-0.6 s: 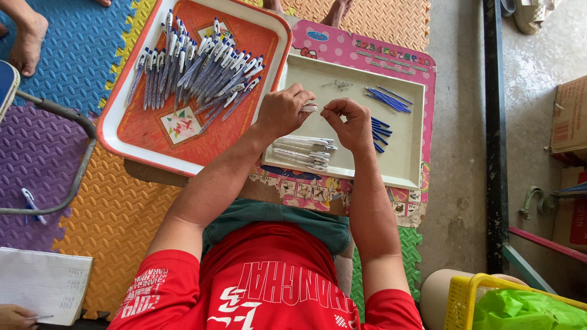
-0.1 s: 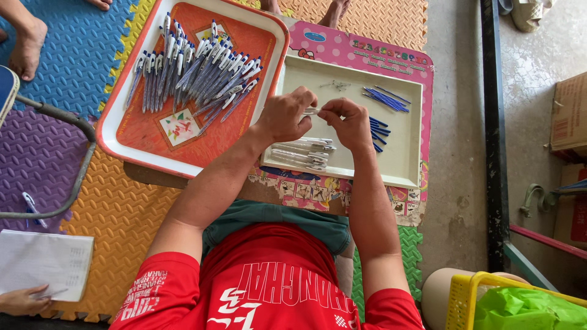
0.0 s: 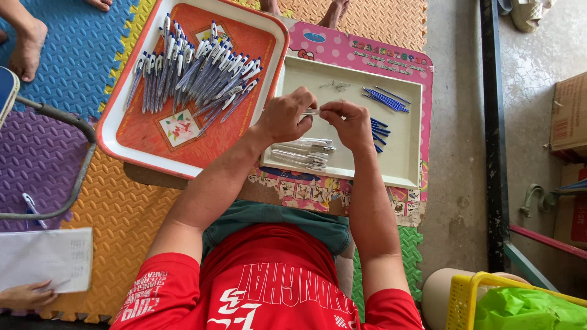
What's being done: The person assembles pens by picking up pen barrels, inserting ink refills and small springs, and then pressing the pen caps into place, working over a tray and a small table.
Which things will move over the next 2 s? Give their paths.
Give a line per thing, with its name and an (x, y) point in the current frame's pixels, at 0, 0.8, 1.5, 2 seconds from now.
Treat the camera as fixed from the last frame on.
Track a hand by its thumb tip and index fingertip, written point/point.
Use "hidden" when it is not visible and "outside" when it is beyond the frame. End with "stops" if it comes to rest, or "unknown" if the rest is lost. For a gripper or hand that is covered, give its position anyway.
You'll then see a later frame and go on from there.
clear pen barrel: (310, 112) (319, 101) (314, 97) (314, 99)
blue ink refill: hidden (382, 97) (338, 99) (337, 99)
left hand: (312, 117)/(316, 105) (315, 102)/(323, 96) (310, 97)/(317, 91) (311, 99)/(318, 93)
right hand: (319, 113)/(321, 108) (385, 101)/(387, 101) (351, 97)/(348, 97) (351, 97)/(347, 97)

